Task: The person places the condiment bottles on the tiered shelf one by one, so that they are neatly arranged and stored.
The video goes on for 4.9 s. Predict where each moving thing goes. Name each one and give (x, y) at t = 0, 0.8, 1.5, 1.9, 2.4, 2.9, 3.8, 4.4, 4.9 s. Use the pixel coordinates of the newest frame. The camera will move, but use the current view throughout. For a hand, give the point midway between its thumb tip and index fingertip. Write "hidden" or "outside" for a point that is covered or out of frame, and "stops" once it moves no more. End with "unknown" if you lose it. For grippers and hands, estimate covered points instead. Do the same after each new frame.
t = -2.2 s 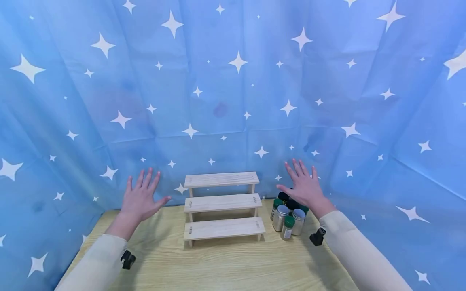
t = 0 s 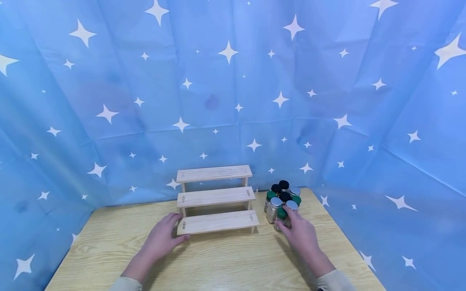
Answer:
green-capped spice bottle: (280, 218) (277, 225) (254, 205) (234, 181) (208, 166) (196, 164) stops
right hand: (285, 215) (280, 218) (258, 198) (237, 174) (211, 159) (199, 157) (199, 159) (231, 177) (265, 193)

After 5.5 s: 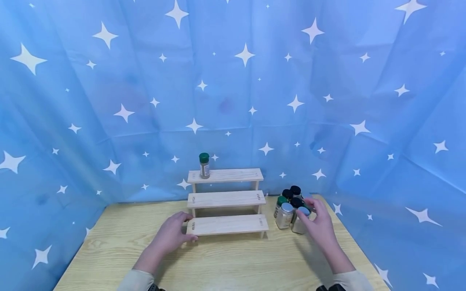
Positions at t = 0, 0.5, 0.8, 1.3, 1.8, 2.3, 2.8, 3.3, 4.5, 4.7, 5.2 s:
silver-lidded glass spice jar: (300, 221) (300, 221) (300, 220) (299, 223) (299, 215) (291, 202) (270, 186) (251, 173) (225, 166) stops
right hand: (307, 206) (309, 212) (307, 215) (306, 217) (303, 209) (295, 195) (274, 179) (254, 165) (229, 157) (229, 157) (235, 156)

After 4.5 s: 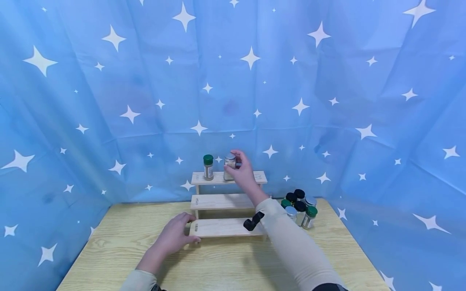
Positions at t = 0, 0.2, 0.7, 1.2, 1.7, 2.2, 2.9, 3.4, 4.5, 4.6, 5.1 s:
silver-lidded glass spice jar: (291, 214) (291, 214) (291, 214) (291, 214) (291, 214) (291, 214) (289, 218) (290, 222) (287, 209) (287, 207) (277, 191)
right hand: (233, 159) (233, 159) (239, 158) (260, 172) (282, 192) (295, 207) (294, 214) (293, 218) (290, 199) (290, 195) (282, 179)

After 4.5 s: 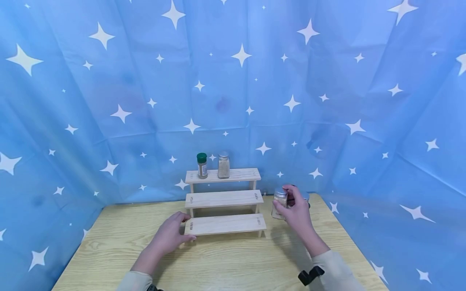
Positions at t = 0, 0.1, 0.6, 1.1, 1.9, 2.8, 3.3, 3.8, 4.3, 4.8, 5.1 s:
silver-lidded glass spice jar: (279, 204) (279, 202) (269, 186) (259, 168) (245, 166) stops
right hand: (283, 195) (283, 191) (275, 175) (264, 160) (250, 156) (253, 159) (269, 175) (292, 189) (306, 198) (309, 206) (310, 207)

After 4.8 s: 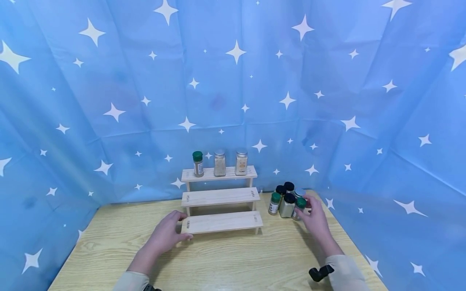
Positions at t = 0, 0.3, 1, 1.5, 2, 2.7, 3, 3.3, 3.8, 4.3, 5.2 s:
green-capped spice bottle: (299, 209) (299, 209) (289, 207) (275, 201) (252, 192) (219, 189) (210, 189) (204, 189) (199, 190) stops
right hand: (305, 203) (306, 204) (296, 203) (283, 194) (259, 187) (223, 183) (215, 182) (209, 182) (203, 184) (203, 184) (246, 193)

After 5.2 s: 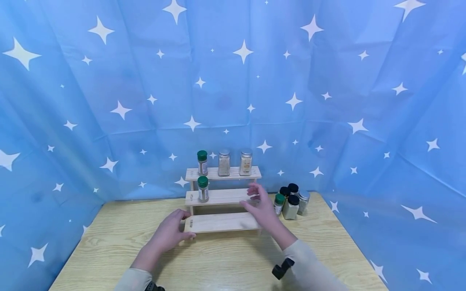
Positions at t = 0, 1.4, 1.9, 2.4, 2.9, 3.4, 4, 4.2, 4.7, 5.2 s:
black-capped jar of pale seasoning: (291, 208) (291, 208) (290, 207) (288, 212) (284, 207) (272, 196) (251, 189) (245, 187) (231, 186) (227, 186)
right hand: (250, 193) (298, 202) (297, 203) (295, 207) (290, 203) (278, 191) (258, 182) (251, 181) (238, 179) (232, 180)

